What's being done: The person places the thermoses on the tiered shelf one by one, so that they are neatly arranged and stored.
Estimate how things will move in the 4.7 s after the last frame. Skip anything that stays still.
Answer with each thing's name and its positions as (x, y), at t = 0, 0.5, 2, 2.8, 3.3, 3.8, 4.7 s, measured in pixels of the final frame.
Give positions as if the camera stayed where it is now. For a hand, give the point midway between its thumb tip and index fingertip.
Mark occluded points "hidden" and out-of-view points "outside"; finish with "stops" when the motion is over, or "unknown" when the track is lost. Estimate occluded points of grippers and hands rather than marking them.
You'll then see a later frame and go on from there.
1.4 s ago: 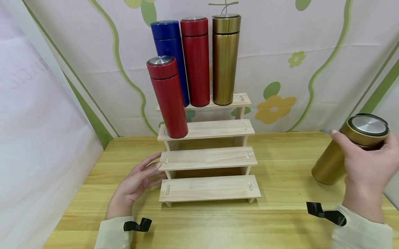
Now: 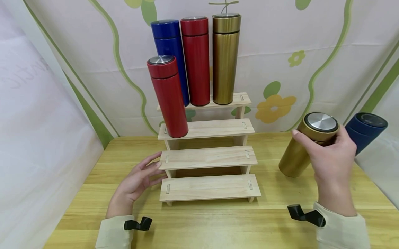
gold thermos: (305, 146) (291, 148) (287, 134) (287, 122) (284, 117) (277, 110) (255, 94)
right hand: (305, 127) (290, 130) (284, 113) (284, 99) (282, 91) (275, 83) (251, 65)

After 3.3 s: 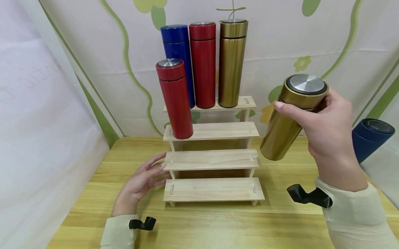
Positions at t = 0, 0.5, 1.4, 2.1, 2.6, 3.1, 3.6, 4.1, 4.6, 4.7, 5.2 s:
gold thermos: (289, 120) (283, 114) (261, 98) (241, 96) (230, 95) (218, 95) (209, 97) (207, 98) stops
right hand: (287, 95) (280, 88) (257, 69) (233, 68) (219, 67) (208, 65) (199, 68) (197, 68) (195, 68) stops

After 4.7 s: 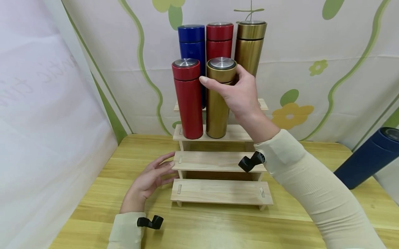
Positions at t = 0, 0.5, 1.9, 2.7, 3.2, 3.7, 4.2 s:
right hand: (210, 69) (210, 71) (212, 72) (219, 75) (238, 89) (262, 121) (282, 137)

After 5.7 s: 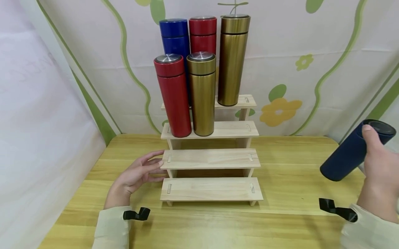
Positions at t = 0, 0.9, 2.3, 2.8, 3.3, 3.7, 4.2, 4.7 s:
matte navy blue thermos: (354, 151) (354, 150) (351, 142) (341, 141) (330, 139) (321, 138) (310, 138) (306, 138)
right hand: outside (373, 136) (375, 129) unknown

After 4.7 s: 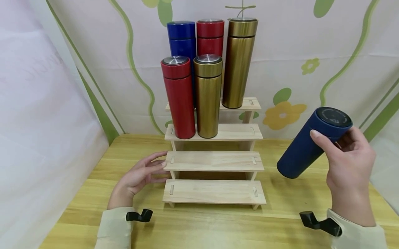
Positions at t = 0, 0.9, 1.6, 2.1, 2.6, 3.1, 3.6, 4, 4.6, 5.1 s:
matte navy blue thermos: (311, 142) (306, 127) (303, 114) (293, 107) (274, 101) (257, 99) (248, 96) (243, 95) (238, 95) (236, 96)
right hand: (324, 127) (317, 109) (311, 92) (300, 84) (278, 78) (260, 73) (249, 69) (245, 67) (239, 68) (236, 68)

